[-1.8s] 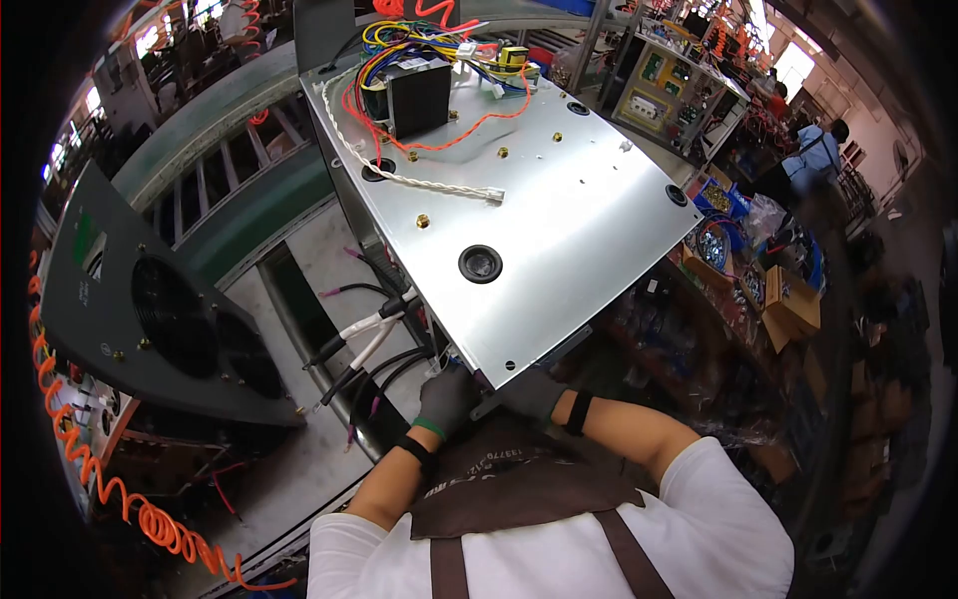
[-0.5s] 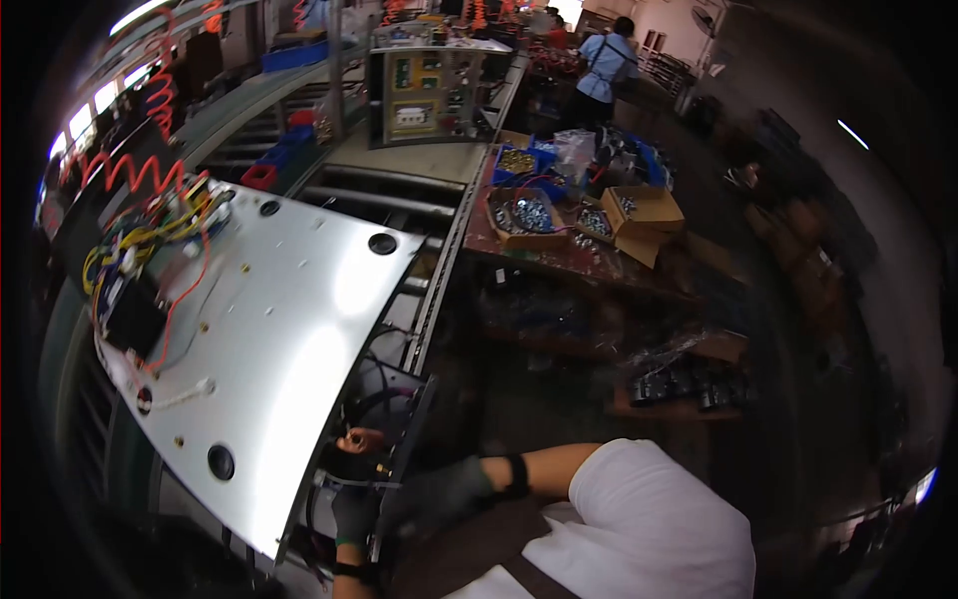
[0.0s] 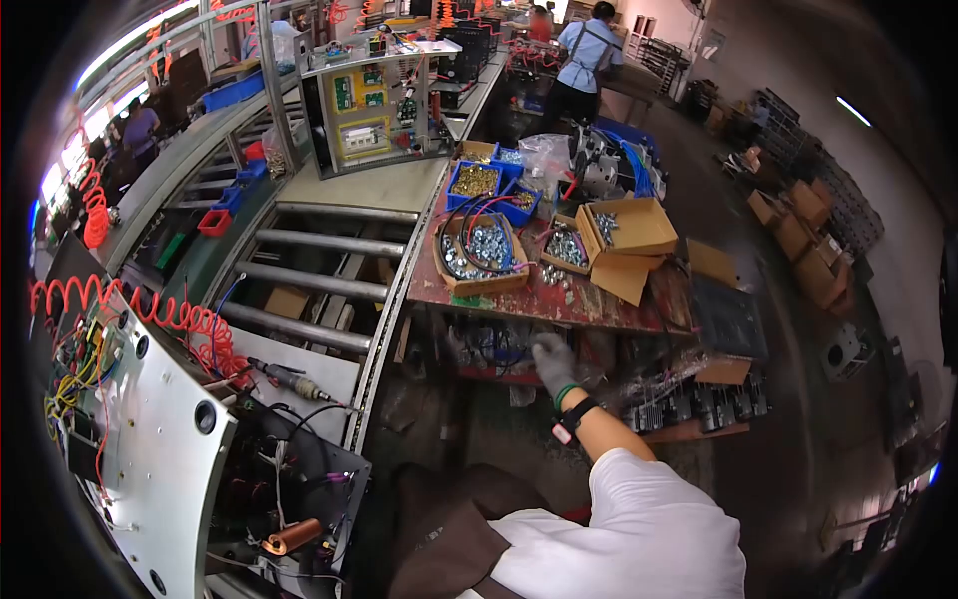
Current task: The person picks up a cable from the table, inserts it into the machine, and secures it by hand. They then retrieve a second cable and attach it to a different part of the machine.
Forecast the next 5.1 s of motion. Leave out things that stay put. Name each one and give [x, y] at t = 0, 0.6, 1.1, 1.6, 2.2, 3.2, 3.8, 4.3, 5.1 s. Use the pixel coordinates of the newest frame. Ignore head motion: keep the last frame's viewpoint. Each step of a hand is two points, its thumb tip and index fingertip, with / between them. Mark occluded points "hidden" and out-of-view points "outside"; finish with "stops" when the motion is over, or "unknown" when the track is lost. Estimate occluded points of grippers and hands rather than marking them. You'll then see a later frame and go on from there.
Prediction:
left hand: [318, 559]/[315, 544] [324, 566]/[317, 553] [348, 592]/[327, 592] outside unknown
right hand: [535, 344]/[537, 336] [558, 292]/[564, 288] [430, 438]/[423, 434] [423, 588]/[404, 594] [290, 580]/[291, 575] outside outside outside outside

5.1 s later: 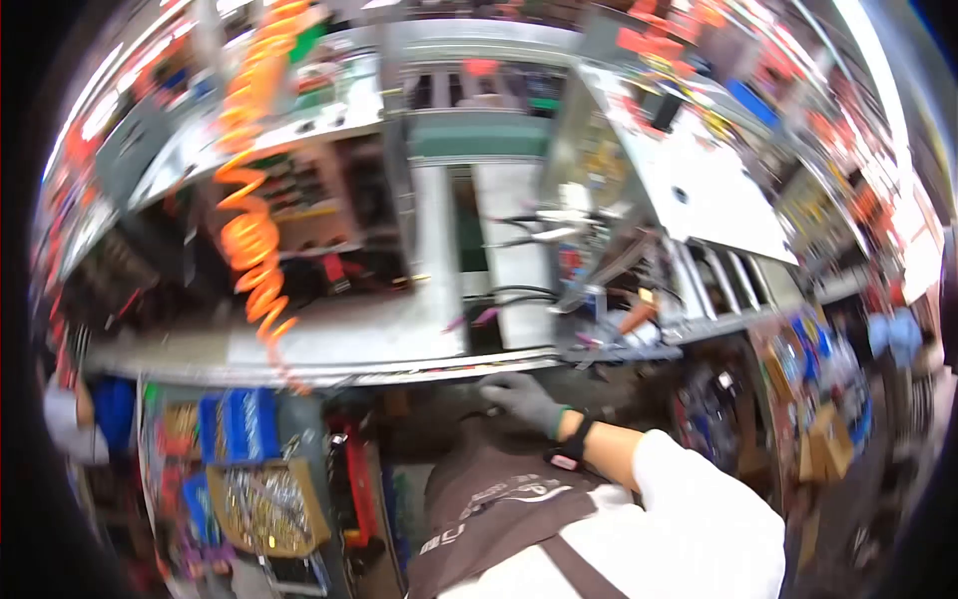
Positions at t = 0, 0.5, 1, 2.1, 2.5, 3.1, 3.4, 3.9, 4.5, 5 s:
small copper-colored connector piece: hidden [517, 414] [590, 360] [602, 362] [598, 380] [572, 370] [578, 370] [575, 336] hidden hidden
thin white wire with ring terminal: hidden [584, 343] [584, 343] [596, 352] [597, 344] [597, 346] [596, 345] [594, 330] [593, 324] [595, 321]
left hand: [253, 531]/[248, 518] [515, 388]/[521, 399] [605, 365]/[599, 369] [615, 373]/[610, 380] [603, 379]/[594, 374] [572, 354]/[572, 357] [578, 355]/[580, 360] [569, 332]/[569, 324] [559, 332]/[557, 326] [557, 339]/[555, 332]
right hand: [484, 391]/[478, 390] [600, 384]/[588, 379] [620, 371]/[613, 343] [629, 383]/[620, 391] [619, 390]/[606, 390] [585, 374]/[574, 374] [586, 377]/[572, 379] [579, 346]/[569, 330] [574, 343]/[566, 338] [579, 342]/[569, 339]

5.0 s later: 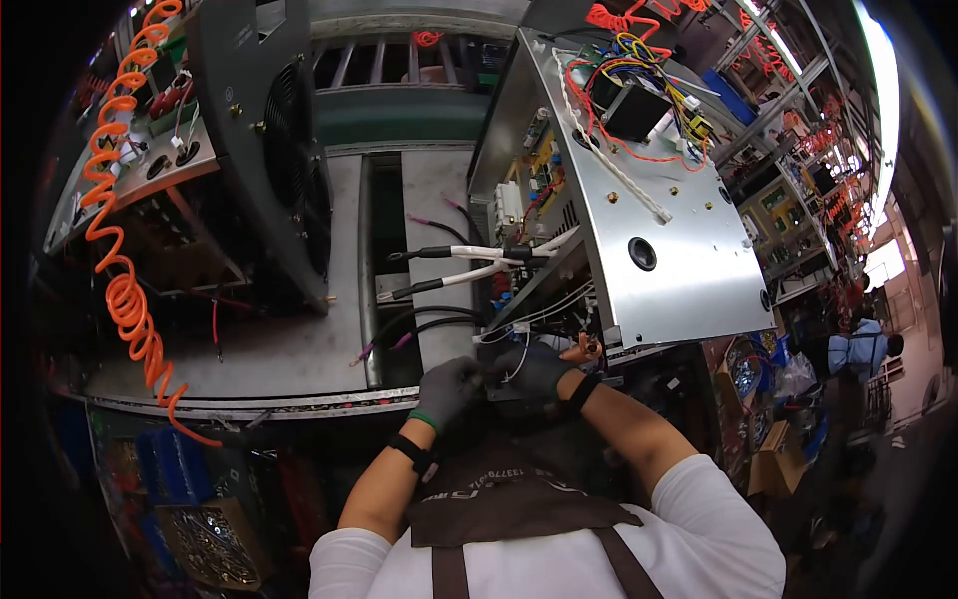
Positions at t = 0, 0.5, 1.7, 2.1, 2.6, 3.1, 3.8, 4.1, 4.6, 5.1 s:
left hand: [479, 378]/[477, 368] [490, 376]/[487, 369] [503, 360]/[512, 356] [487, 376]/[497, 354] [502, 358]/[511, 354] [488, 378]/[490, 372] stops
right hand: [505, 379]/[495, 374] [503, 377]/[498, 375] [485, 371]/[481, 373] [494, 382]/[495, 389] [495, 382]/[503, 372] [496, 374]/[491, 368] [509, 380]/[507, 370] [493, 373]/[496, 362] [490, 372]/[491, 361] [480, 369]/[479, 360]

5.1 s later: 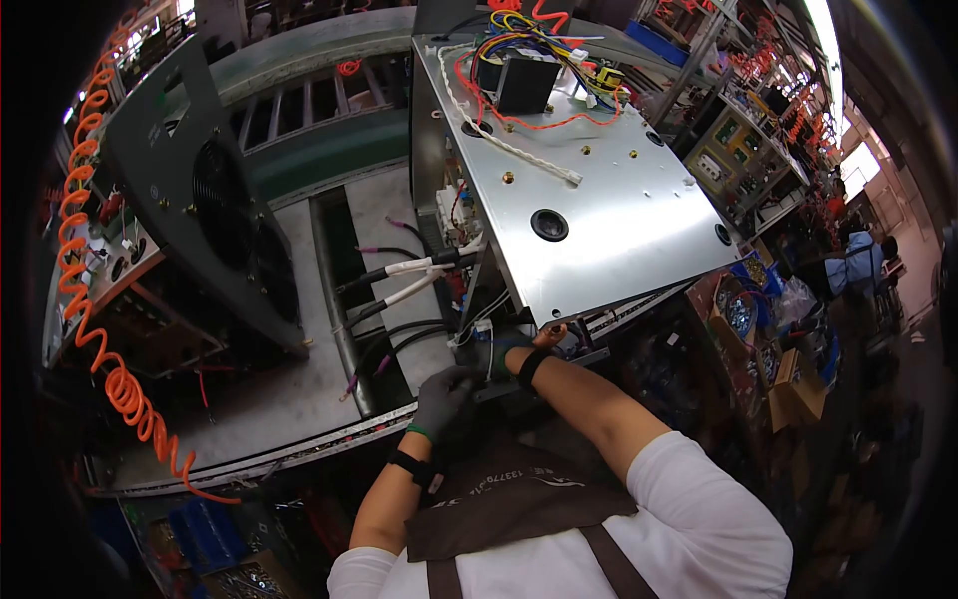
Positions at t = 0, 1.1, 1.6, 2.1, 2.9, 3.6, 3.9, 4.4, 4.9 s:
left hand: [468, 381]/[472, 373] [468, 382]/[471, 373] [469, 385]/[472, 374] [471, 384]/[472, 374] [467, 388]/[468, 377] [462, 384]/[463, 374] [469, 382]/[467, 371] [482, 388]/[482, 373] outside
right hand: [466, 374]/[464, 366] [469, 373]/[475, 361] [472, 379]/[476, 367] [464, 373]/[467, 362] [463, 381]/[465, 361] [472, 386]/[470, 373] [496, 381]/[491, 367] [488, 379]/[491, 371] [491, 370]/[499, 365]

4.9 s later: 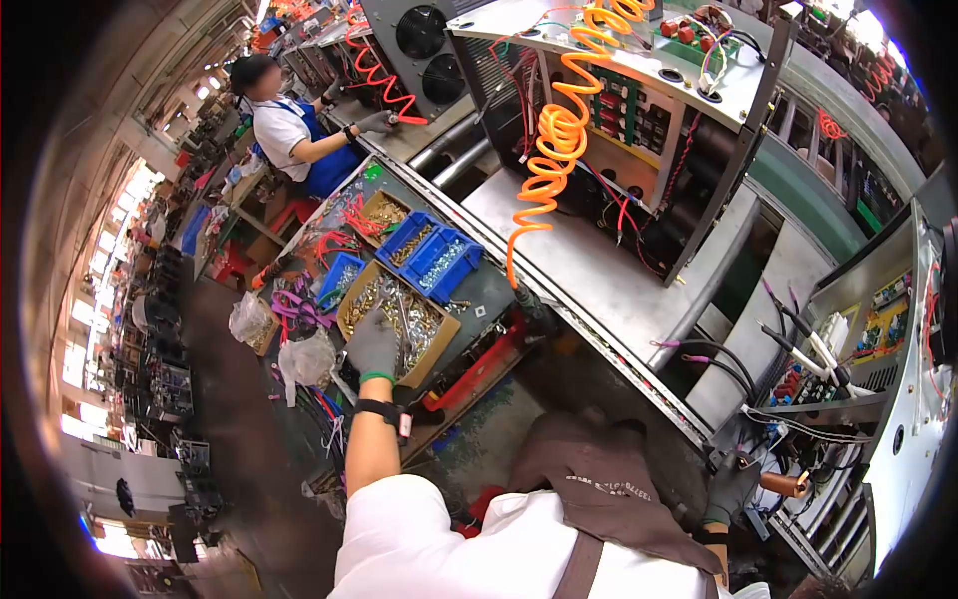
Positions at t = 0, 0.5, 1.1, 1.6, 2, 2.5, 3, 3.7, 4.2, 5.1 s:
silver open-end wrench: [374, 310] [458, 334] [610, 371] [737, 441] hidden hidden hidden hidden hidden hidden
left hand: [386, 323]/[382, 316] [352, 338]/[348, 332] [556, 376]/[567, 360] [735, 444]/[735, 432] [748, 447]/[744, 446] [737, 440]/[741, 436] [737, 444]/[739, 434] [733, 464]/[727, 448] [720, 447]/[714, 446] [723, 447]/[718, 433]
right hand: [732, 453]/[737, 456] [726, 456]/[741, 456] [735, 472]/[743, 461] [735, 467]/[740, 461] [730, 466]/[742, 454] [724, 470]/[741, 452] [736, 464]/[745, 458] [733, 467]/[746, 457] stops

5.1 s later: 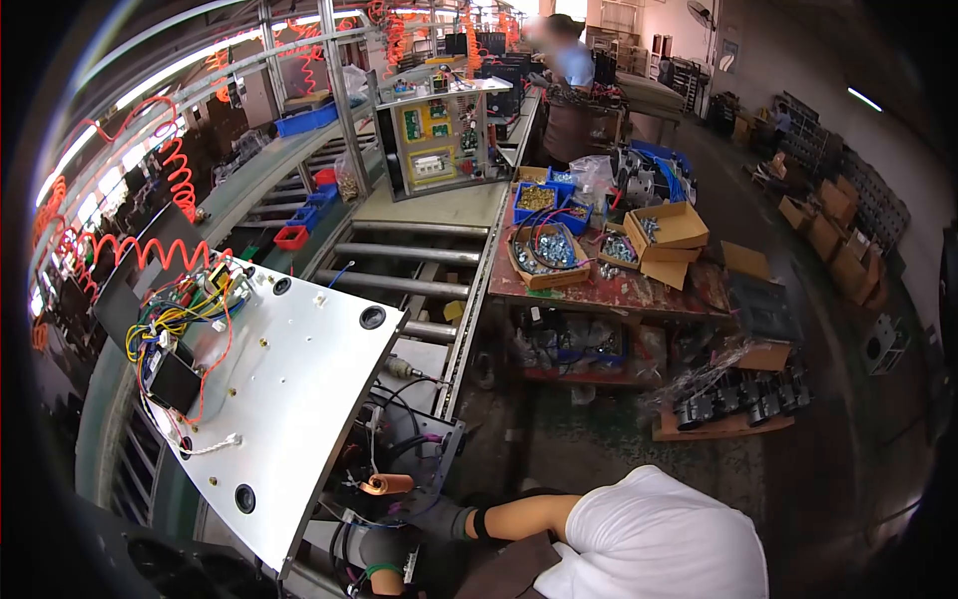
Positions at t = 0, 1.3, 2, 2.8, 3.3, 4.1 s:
left hand: [404, 529]/[397, 535] [404, 543]/[404, 539] [399, 539]/[397, 537] [399, 532]/[402, 527] [401, 541]/[404, 535] [382, 531]/[393, 534]

